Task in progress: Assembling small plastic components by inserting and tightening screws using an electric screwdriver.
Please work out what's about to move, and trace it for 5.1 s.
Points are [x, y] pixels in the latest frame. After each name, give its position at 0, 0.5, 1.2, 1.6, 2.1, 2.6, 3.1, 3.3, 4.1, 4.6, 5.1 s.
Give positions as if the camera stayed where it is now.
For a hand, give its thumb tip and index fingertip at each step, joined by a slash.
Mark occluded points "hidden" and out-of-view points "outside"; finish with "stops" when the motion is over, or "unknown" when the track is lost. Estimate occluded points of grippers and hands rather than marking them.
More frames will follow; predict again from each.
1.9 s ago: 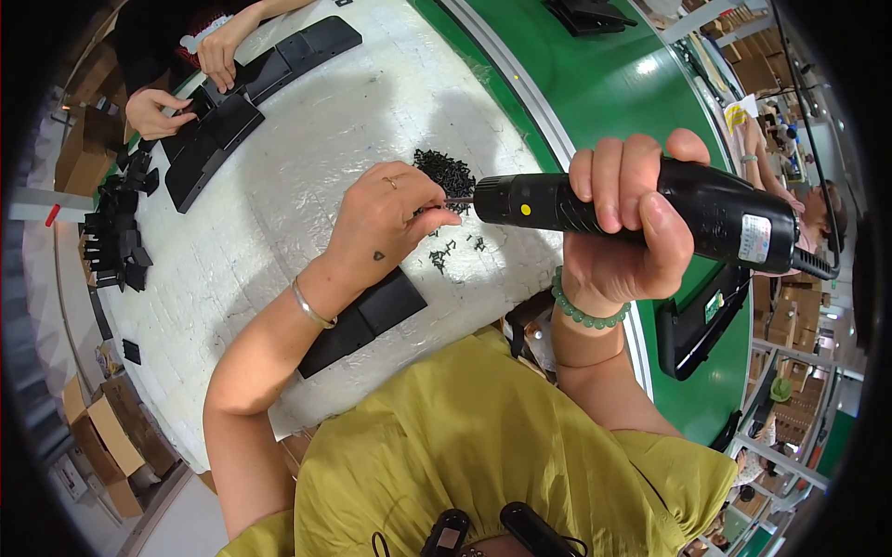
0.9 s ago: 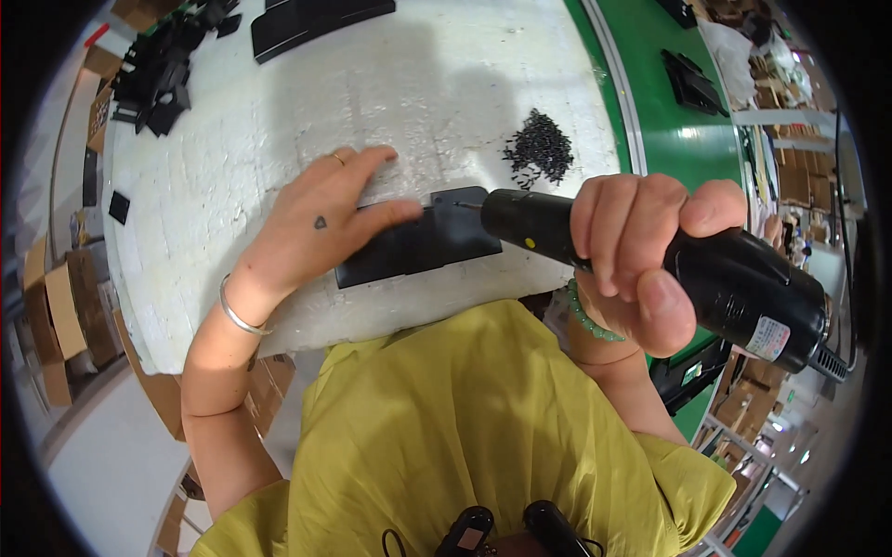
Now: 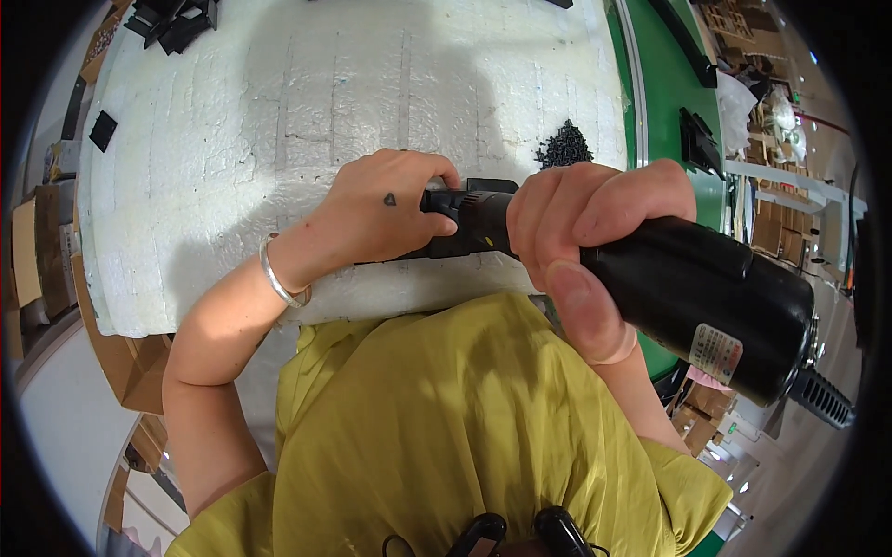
black electric screwdriver: [648, 276] [607, 285] [706, 240] [697, 232] [738, 315] [734, 333] [674, 336] [644, 336] [602, 363] [596, 207] [611, 247]
black plastic folding stand: [439, 227] [441, 225] [436, 227] [449, 213] [400, 202] [400, 202] [441, 217] [440, 213] [447, 215] [516, 149] [488, 251]
left hand: [446, 223]/[446, 186] [445, 221]/[446, 187] [436, 222]/[441, 185] [465, 219]/[471, 168] [564, 236]/[564, 222] [551, 250]/[547, 230] [452, 203]/[447, 129] [445, 229]/[433, 176] [455, 225]/[437, 185] [496, 192]/[464, 113] [269, 204]/[359, 250]
right hand: [543, 271]/[600, 220] [502, 290]/[581, 217] [605, 207]/[648, 162] [679, 208]/[692, 191] [741, 332]/[770, 295] [727, 369]/[765, 341] [639, 363]/[692, 324] [587, 363]/[645, 319] [512, 370]/[568, 343] [539, 222]/[577, 140] [529, 307]/[550, 194]

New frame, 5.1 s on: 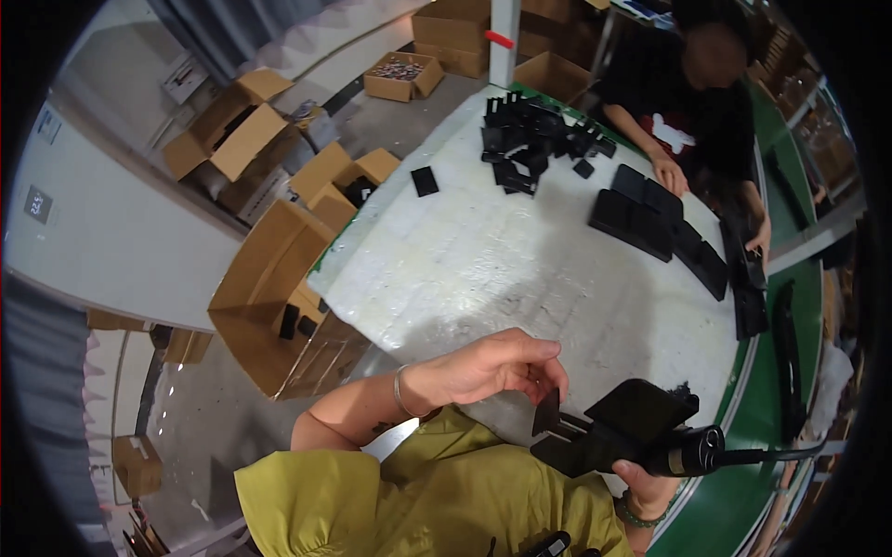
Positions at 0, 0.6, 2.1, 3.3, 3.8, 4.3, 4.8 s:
black electric screwdriver: [669, 454] [664, 416] [713, 499] [730, 521] [712, 494] [685, 464] [679, 453]
black plastic folding stand: [608, 429] [497, 301] [440, 292] stops
black plastic folding stand: [630, 226] [630, 226] [607, 410] [583, 421] stops
left hand: [545, 342]/[559, 390] [467, 334]/[471, 323] [564, 409]/[611, 377] [668, 447]/[676, 435] [642, 401]/[674, 375] [588, 422]/[592, 398] [588, 422]/[591, 401]
right hand: [608, 472]/[652, 415] [624, 414]/[654, 371] [713, 481]/[730, 474] [725, 532]/[756, 522] [692, 507]/[732, 491] [651, 454]/[685, 437] [634, 435]/[668, 427]

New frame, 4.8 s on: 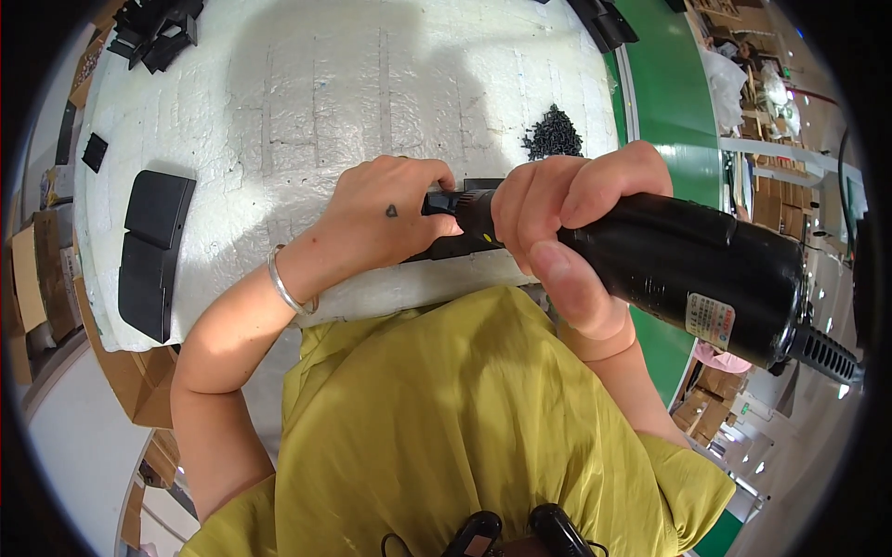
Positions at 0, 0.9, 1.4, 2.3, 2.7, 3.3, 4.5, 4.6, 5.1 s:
black electric screwdriver: [634, 253] [690, 224] [738, 286] [713, 281] [652, 267] [608, 278] [645, 163] [597, 159] [540, 161]
black plastic folding stand: [439, 226] [494, 174] [472, 177] [472, 177] [430, 181] [424, 183] [519, 153] [466, 169] [133, 257]
left hand: [455, 224]/[440, 195] [492, 194]/[508, 160] [565, 206]/[568, 199] [460, 156]/[492, 89] [431, 188]/[412, 140] [432, 189]/[409, 156] [276, 175]/[333, 160] [373, 261]/[387, 228] [135, 311]/[141, 300]
right hand: [520, 252]/[581, 207] [668, 201]/[684, 177] [734, 296]/[767, 267] [701, 306]/[751, 259] [578, 273]/[623, 205] [499, 282]/[552, 235] [552, 203]/[566, 126] [521, 205]/[526, 122] [520, 147]/[501, 95]

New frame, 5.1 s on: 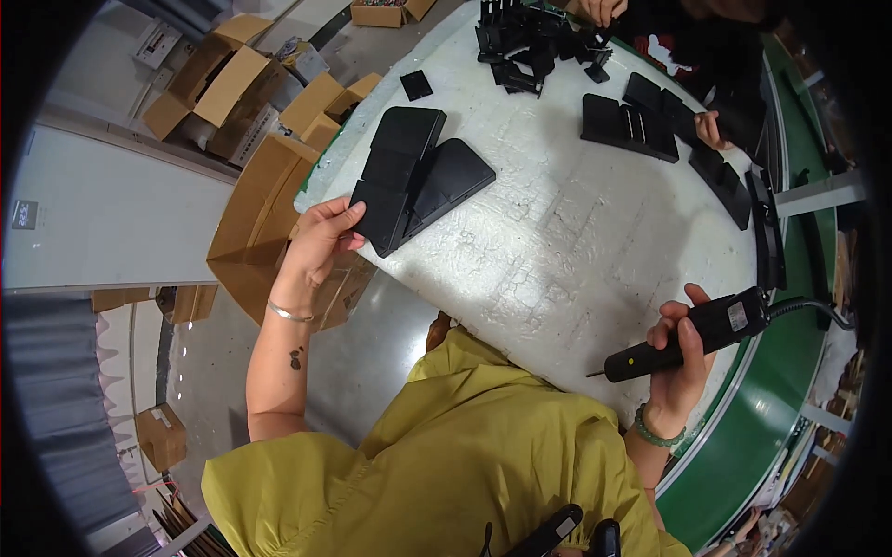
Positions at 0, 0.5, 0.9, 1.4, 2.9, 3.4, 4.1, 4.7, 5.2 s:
black electric screwdriver: [690, 336] [714, 343] [727, 393] [731, 464] [753, 462] [755, 468] [733, 391] [713, 379] [704, 369]
black plastic folding stand: [721, 184] [721, 184] [721, 184] [725, 190] [617, 342] [617, 342] [611, 324] [602, 327] [605, 327]
left hand: [358, 206]/[367, 205] [230, 211]/[240, 207] [678, 198]/[687, 183] [702, 192]/[738, 177] [682, 372]/[691, 368] [683, 381]/[690, 371] [606, 325]/[622, 295] [610, 330]/[617, 306] [611, 331]/[620, 306]
right hand: [687, 320]/[691, 285] [707, 327]/[713, 300] [721, 375]/[729, 351] [735, 450]/[747, 433] [758, 457]/[782, 443] [748, 476]/[774, 467] [707, 382]/[741, 354] [666, 348]/[699, 344] [664, 347]/[705, 343]

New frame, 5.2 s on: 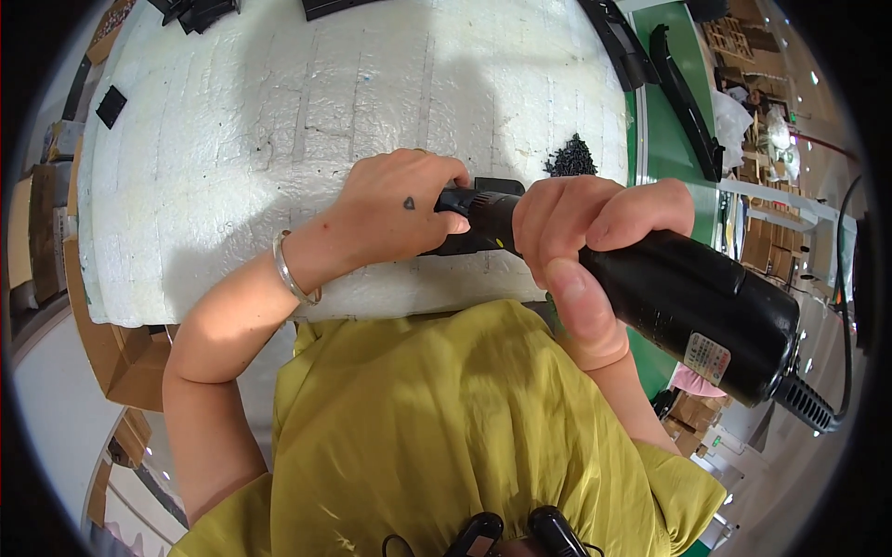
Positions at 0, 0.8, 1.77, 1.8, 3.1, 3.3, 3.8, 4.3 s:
black electric screwdriver: [634, 281] [713, 262] [727, 325] [728, 327] [666, 355] [639, 356] [624, 362] [607, 348]
black plastic folding stand: [449, 223] [465, 218] [465, 194] [465, 194] [461, 222] [457, 218] stops
left hand: [460, 221]/[456, 185] [448, 219]/[455, 166] [589, 234]/[591, 227] [588, 234]/[591, 227] [461, 193]/[443, 143] [455, 227]/[441, 173] [457, 227]/[449, 185] [461, 224]/[450, 185]
right hand: [542, 273]/[615, 228] [700, 240]/[713, 220] [730, 326]/[755, 306] [730, 329]/[756, 308] [621, 378]/[678, 341] [588, 371]/[648, 341] [558, 369]/[603, 355] [531, 349]/[583, 331]

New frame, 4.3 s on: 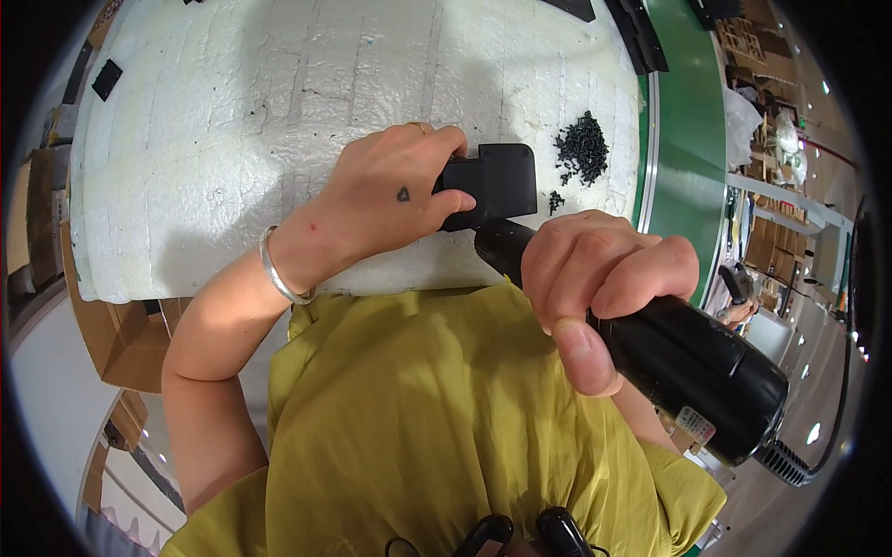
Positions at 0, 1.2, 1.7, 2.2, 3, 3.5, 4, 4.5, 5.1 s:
black electric screwdriver: [630, 334] [558, 176] [712, 240] [716, 303] [723, 297] [734, 326] [712, 295] [685, 258] [663, 239]
black plastic folding stand: [457, 188] [418, 150] [150, 201] stops
black plastic folding stand: hidden outside outside outside [498, 188] [498, 188] [498, 188] [447, 194] [445, 196]
left hand: [466, 197]/[456, 155] [349, 250]/[353, 188] [218, 66]/[205, 22] outside [533, 245]/[576, 194] [559, 238]/[575, 226] [449, 187]/[454, 84] [455, 194]/[439, 159] [456, 193]/[438, 160]
right hand: [544, 332]/[604, 313] [487, 224]/[509, 152] [696, 225]/[708, 194] [719, 295]/[734, 265] [738, 303]/[765, 271] [740, 363]/[771, 340] [675, 318]/[738, 276] [613, 262]/[671, 200] [563, 235]/[636, 184]

